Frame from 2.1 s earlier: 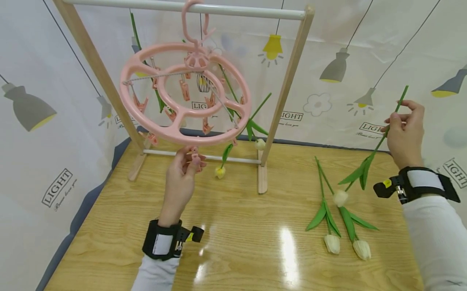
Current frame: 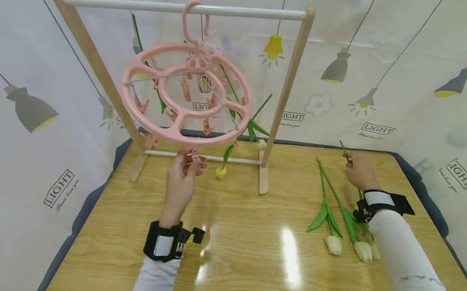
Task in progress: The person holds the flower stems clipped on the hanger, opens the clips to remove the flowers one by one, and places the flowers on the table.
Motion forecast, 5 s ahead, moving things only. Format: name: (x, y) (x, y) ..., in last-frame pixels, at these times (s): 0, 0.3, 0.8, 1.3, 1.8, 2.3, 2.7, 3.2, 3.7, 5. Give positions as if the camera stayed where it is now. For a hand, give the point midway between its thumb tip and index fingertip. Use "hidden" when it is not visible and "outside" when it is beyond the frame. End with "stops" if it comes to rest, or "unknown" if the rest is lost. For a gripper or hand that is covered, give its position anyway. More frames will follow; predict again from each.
pink round clip hanger: (187, 92) (187, 92) (187, 92) (187, 93) (186, 93) (185, 92) (181, 93) (183, 94) (183, 94) (175, 95)
white tulip: (360, 196) (354, 196) hidden hidden hidden hidden hidden (355, 208) stops
yellow tulip: (236, 140) (236, 140) (236, 140) (236, 140) (236, 140) (236, 140) (236, 140) (236, 140) (241, 137) (226, 139)
right hand: (341, 159) (335, 166) (325, 169) (324, 174) (325, 172) (301, 161) (262, 142) (242, 129) (237, 133) (222, 136)

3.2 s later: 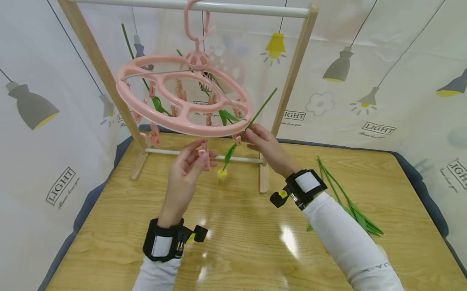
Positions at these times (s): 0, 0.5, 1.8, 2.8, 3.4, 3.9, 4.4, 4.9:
yellow tulip: (242, 135) (242, 136) (228, 138) (233, 144) (222, 150) (227, 156) stops
left hand: (208, 147) (209, 146) (199, 144) (213, 144) (216, 148) stops
right hand: (243, 128) (238, 132) (223, 135) (222, 146) (228, 150) (257, 128) (251, 131) (247, 133)

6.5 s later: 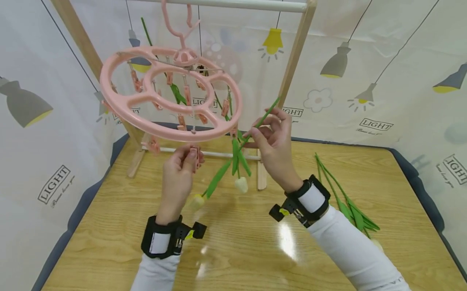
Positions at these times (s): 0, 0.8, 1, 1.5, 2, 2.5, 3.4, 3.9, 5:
yellow tulip: (235, 154) (292, 147) (305, 144) (336, 140) (364, 143) (385, 159) (379, 181) (358, 188) hidden
left hand: (202, 149) (194, 149) (193, 149) stops
right hand: (259, 121) (309, 103) (321, 100) (350, 95) (370, 94) (377, 109) (354, 143) (332, 155) (326, 167)

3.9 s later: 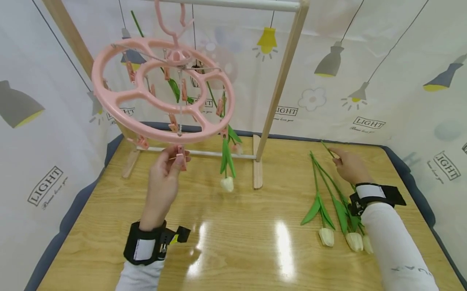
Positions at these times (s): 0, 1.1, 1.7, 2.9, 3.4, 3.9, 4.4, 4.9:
pink round clip hanger: (163, 88) (164, 88) (163, 88) (166, 91) (168, 92) (167, 90) (169, 88) (181, 89)
yellow tulip: (352, 186) hidden hidden (353, 201) stops
white tulip: (225, 143) (225, 143) (225, 143) (225, 143) (234, 148) (225, 156) (217, 162) (209, 159)
left hand: (187, 150) (187, 151) (188, 149) (185, 148) (187, 147) (183, 149) (209, 168) (204, 158)
right hand: (327, 153) (321, 166) (320, 167) (242, 134) (231, 130) (223, 145) (216, 152) (207, 161)

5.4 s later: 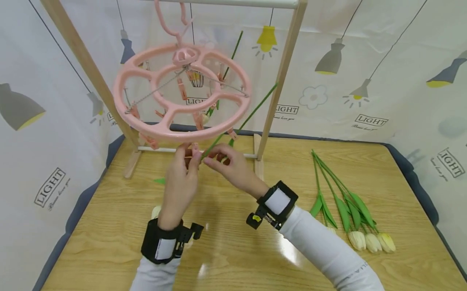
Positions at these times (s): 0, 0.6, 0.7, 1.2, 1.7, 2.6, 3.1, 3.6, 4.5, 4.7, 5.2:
right hand: (208, 158) (229, 128) (230, 126) (234, 122) (234, 124) (247, 124) (243, 127) (241, 128) stops

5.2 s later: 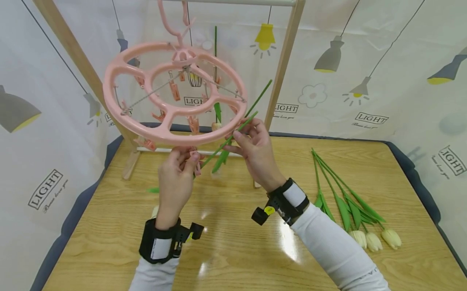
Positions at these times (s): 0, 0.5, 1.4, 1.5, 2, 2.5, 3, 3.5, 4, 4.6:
white tulip: (207, 161) (211, 171) (254, 159) (258, 158) (288, 150) (312, 146) (344, 136) (371, 139) (392, 155) (400, 162)
left hand: (199, 151) (196, 151) (188, 151) (187, 151) (186, 150) stops
right hand: (237, 128) (243, 128) (281, 115) (285, 114) (318, 102) (335, 99) (369, 81) (375, 84) (380, 106) (381, 116)

